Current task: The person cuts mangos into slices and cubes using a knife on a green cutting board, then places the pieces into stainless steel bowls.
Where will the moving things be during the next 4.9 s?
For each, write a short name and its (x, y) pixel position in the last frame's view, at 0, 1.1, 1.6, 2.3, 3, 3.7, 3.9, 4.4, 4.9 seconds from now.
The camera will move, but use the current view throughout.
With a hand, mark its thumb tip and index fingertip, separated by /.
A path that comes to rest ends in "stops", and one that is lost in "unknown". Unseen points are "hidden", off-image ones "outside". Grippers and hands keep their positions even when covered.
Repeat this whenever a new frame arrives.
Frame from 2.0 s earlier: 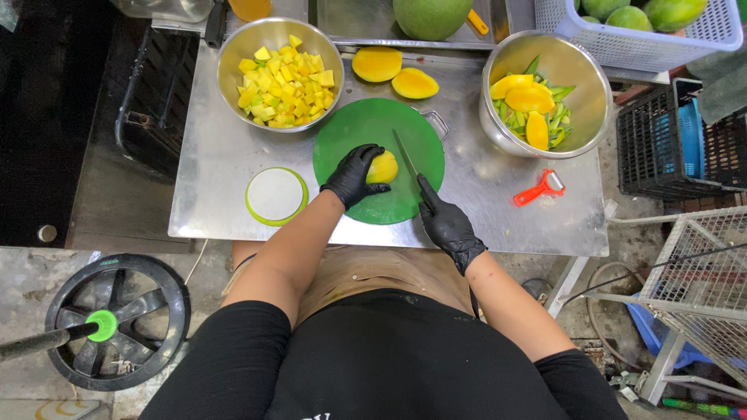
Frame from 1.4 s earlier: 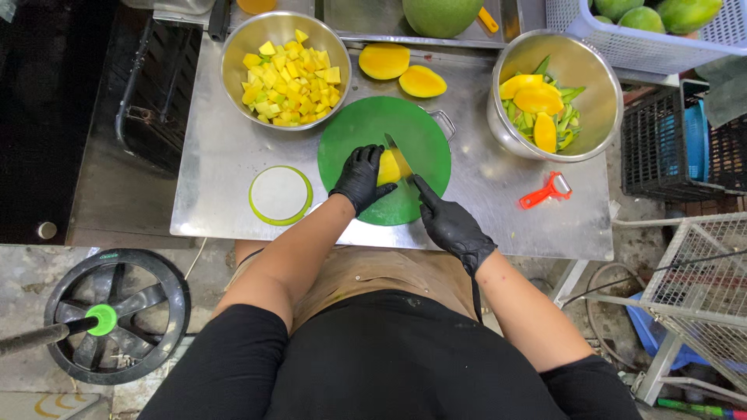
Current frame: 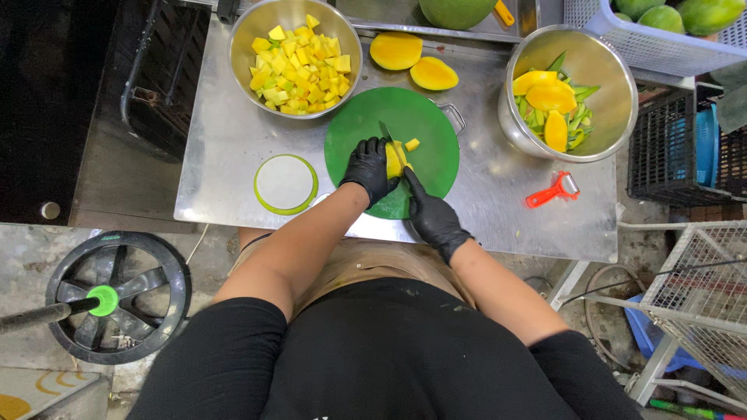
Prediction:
left hand: (396, 183)/(382, 141) (409, 181)/(393, 143) (401, 177)/(388, 141) (392, 176)/(379, 137) (389, 175)/(376, 138) (380, 173)/(375, 152) (382, 174)/(377, 153) (380, 173)/(375, 154) (377, 169)/(372, 159)
right hand: (411, 203)/(407, 169) (419, 206)/(414, 174) (428, 193)/(427, 162) (423, 206)/(418, 167) (415, 193)/(412, 161) (414, 206)/(407, 166) (408, 204)/(402, 165) (410, 195)/(407, 160) (409, 204)/(403, 166)

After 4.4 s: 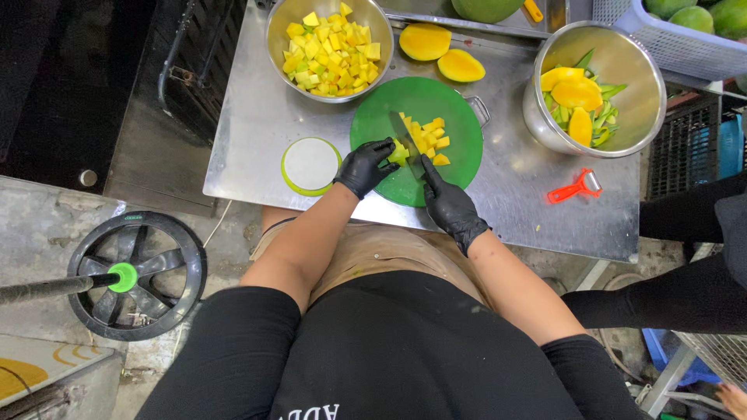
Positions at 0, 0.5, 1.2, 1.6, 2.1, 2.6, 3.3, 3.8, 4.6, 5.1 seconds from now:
kitchen knife with black handle: (413, 150) (408, 152) (413, 154) (423, 164) (481, 181) (425, 171) (435, 128) (372, 57) (469, 153) (424, 163)
peeled mango flesh: (418, 142) (416, 141) (416, 147) (416, 146) (416, 150) (424, 138) (421, 114) (410, 156) (428, 131) (420, 133)
left hand: (395, 166)/(391, 147) (392, 162)/(388, 152) (391, 159)/(388, 147) (432, 213)/(443, 166) (417, 180)/(409, 124) (434, 158)/(423, 123) (430, 111)/(430, 88) (313, 29)/(309, 17) (440, 198)/(431, 132) (430, 141)/(423, 113)
right hand: (425, 189)/(423, 154) (423, 197)/(419, 158) (428, 196)/(424, 163) (451, 204)/(452, 184) (493, 215)/(495, 196) (431, 198)/(434, 181) (443, 156)/(443, 139) (382, 85)/(385, 70) (480, 184)/(480, 171) (433, 185)/(433, 171)

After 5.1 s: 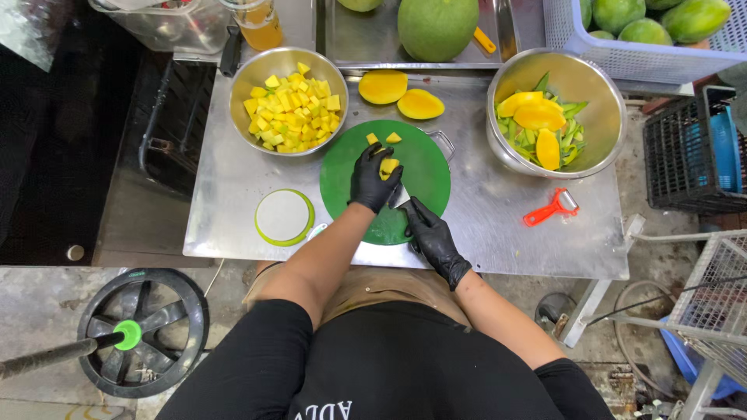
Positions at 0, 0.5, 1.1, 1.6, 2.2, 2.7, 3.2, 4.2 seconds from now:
kitchen knife with black handle: (399, 194) (378, 160) (439, 155) (426, 206) (388, 211) (404, 141) (496, 201) (408, 211)
peeled mango flesh: (389, 167) (354, 124) (369, 162) (379, 189) (373, 183) hidden hidden hidden
yellow mango half: (420, 105) (420, 105) (420, 105) (420, 105) (420, 105) (420, 105) (439, 103) (379, 193)
left hand: (403, 172)/(392, 148) (369, 123)/(359, 106) (371, 175)/(354, 141) (384, 189)/(373, 154) (380, 178)/(383, 164) (290, 63)/(285, 53) (431, 116)/(445, 80) (379, 210)/(370, 181)
right hand: (409, 214)/(409, 200) (386, 176)/(388, 160) (449, 187)/(452, 165) (457, 231)/(448, 208) (402, 229)/(399, 216) (428, 173)/(421, 158) (509, 243)/(510, 228) (430, 247)/(423, 212)

